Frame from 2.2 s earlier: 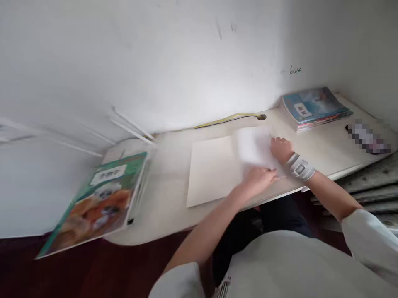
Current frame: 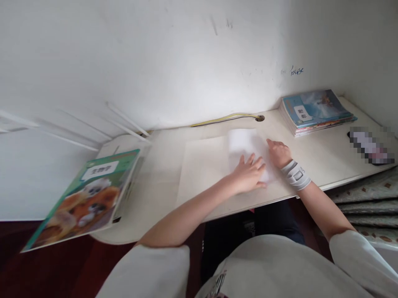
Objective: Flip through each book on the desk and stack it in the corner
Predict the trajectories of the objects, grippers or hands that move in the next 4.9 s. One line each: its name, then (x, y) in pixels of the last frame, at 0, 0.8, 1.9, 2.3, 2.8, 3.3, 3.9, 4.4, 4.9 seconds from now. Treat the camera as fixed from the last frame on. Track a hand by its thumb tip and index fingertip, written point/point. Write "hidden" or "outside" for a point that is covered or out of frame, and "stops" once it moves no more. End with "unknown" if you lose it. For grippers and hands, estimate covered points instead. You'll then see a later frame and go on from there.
blue math textbook with cityscape cover: (227, 166) (228, 167) (234, 169) (234, 168) (233, 168) (232, 169) (235, 168) (243, 166) (244, 165)
clear plastic book cover: (213, 166) (212, 168) (216, 170) (217, 169) (216, 169) (214, 169) (216, 169) (220, 168) (222, 167)
left hand: (266, 181)/(265, 166) (261, 183)/(271, 177) (245, 188)/(255, 177) (245, 184)/(254, 170) (240, 188)/(247, 171) (204, 171)/(205, 158) (185, 182)/(187, 172) (187, 185)/(196, 175) (191, 181)/(198, 173)
right hand: (271, 149)/(268, 141) (272, 147)/(267, 140) (269, 146)/(270, 139) (268, 148)/(269, 140) (278, 165)/(283, 151) (270, 185)/(269, 165) (258, 185)/(252, 180) (269, 182)/(261, 175) (272, 183)/(261, 177)

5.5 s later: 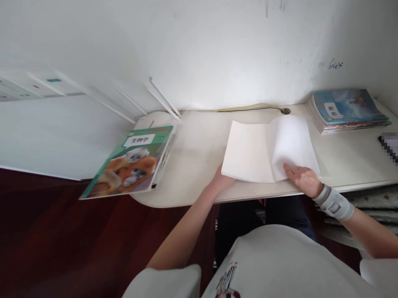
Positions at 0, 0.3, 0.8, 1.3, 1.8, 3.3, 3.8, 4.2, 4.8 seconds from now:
blue math textbook with cityscape cover: (271, 151) (272, 154) (275, 161) (275, 163) (275, 161) (296, 152) (293, 152) stops
clear plastic book cover: (249, 152) (251, 153) (252, 159) (249, 160) (249, 159) (237, 155) stops
left hand: (242, 168)/(239, 157) (239, 173)/(240, 160) (234, 183)/(233, 164) (227, 178)/(234, 169) (233, 166)/(224, 154) (276, 170)/(265, 155) (276, 166)/(268, 152) (276, 166)/(268, 152) (262, 168)/(252, 153)
right hand: (295, 173)/(284, 166) (295, 176)/(287, 169) (303, 179)/(297, 173) (283, 196)/(278, 173) (255, 199)/(257, 171) (318, 164)/(320, 157) (326, 159)/(325, 153) (312, 157)/(317, 153) (276, 194)/(270, 158)

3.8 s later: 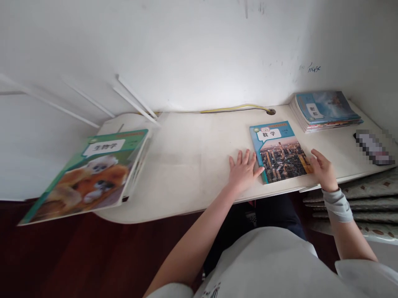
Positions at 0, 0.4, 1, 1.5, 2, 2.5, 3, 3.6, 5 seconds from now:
blue math textbook with cityscape cover: (280, 152) (279, 152) (277, 152) (273, 152) (269, 153) stops
clear plastic book cover: (223, 156) (222, 155) (222, 155) (222, 155) (217, 157) (212, 158) (214, 158) stops
left hand: (263, 167)/(255, 154) (263, 167)/(255, 154) (250, 170)/(238, 156) (235, 173)/(228, 162) (225, 174)/(226, 163) (247, 190)/(248, 181) (246, 187)/(252, 179) (243, 191)/(247, 173) (222, 172)/(223, 174)
right hand: (310, 157)/(309, 152) (298, 156)/(302, 152) (264, 196)/(257, 160) (248, 171)/(246, 151) (235, 174)/(235, 159) (237, 165)/(225, 153) (240, 135)/(237, 123) (236, 135)/(236, 132) (236, 130)/(232, 128)

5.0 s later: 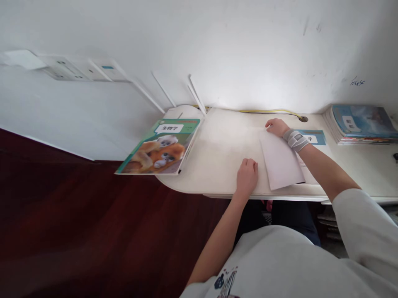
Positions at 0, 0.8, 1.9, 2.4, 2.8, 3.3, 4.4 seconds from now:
clear plastic book cover: (250, 152) (250, 152) (252, 152) (253, 152) (252, 152) (252, 152) (264, 155)
left hand: (256, 164)/(256, 166) (264, 179)/(267, 182) (273, 181)/(281, 174) (277, 181)/(284, 174) (280, 183)/(286, 175) (278, 180)/(280, 175) (236, 145)/(237, 138)
right hand: (269, 131)/(266, 129) (271, 125)/(271, 124) (273, 141)/(273, 129) (272, 143)/(271, 132) (273, 145)/(270, 133) (269, 142)/(274, 131) (272, 153)/(274, 141)

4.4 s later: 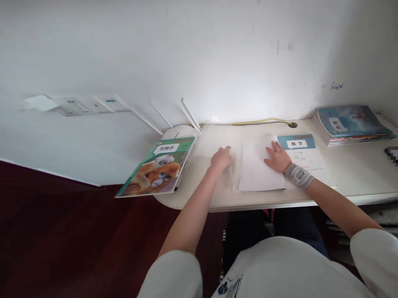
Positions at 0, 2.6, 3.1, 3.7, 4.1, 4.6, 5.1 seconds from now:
blue math textbook with cityscape cover: (283, 163) (298, 170) (290, 171) (288, 170) (291, 171) stops
clear plastic book cover: (258, 164) (306, 193) (295, 211) (298, 215) (302, 200) (305, 200) (302, 189)
left hand: (229, 157)/(230, 150) (264, 166)/(267, 163) (265, 176)/(266, 169) (268, 182)/(268, 179) (268, 187)/(277, 184) (267, 184)/(275, 175) (261, 181)/(264, 177)

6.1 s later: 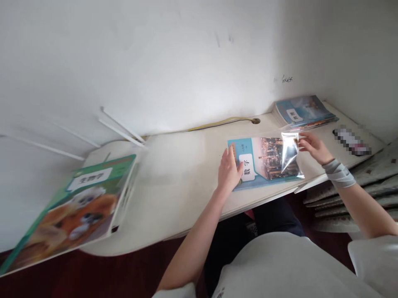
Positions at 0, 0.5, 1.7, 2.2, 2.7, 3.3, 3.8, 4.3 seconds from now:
clear plastic book cover: (274, 157) (271, 154) (274, 156) (274, 158) (271, 160) (267, 162) stops
left hand: (242, 163)/(232, 146) (242, 163)/(233, 148) (280, 139)/(281, 141) (284, 140)/(284, 141) (285, 139)/(283, 138) (263, 109)/(267, 101) (240, 158)/(234, 151) (235, 143)/(236, 145)
right hand: (303, 138)/(299, 134) (287, 124)/(284, 126) (295, 142)/(293, 147) (298, 140)/(292, 147) (300, 164)/(300, 170) (297, 164)/(295, 154) (281, 156)/(281, 149) (282, 136)/(282, 138)

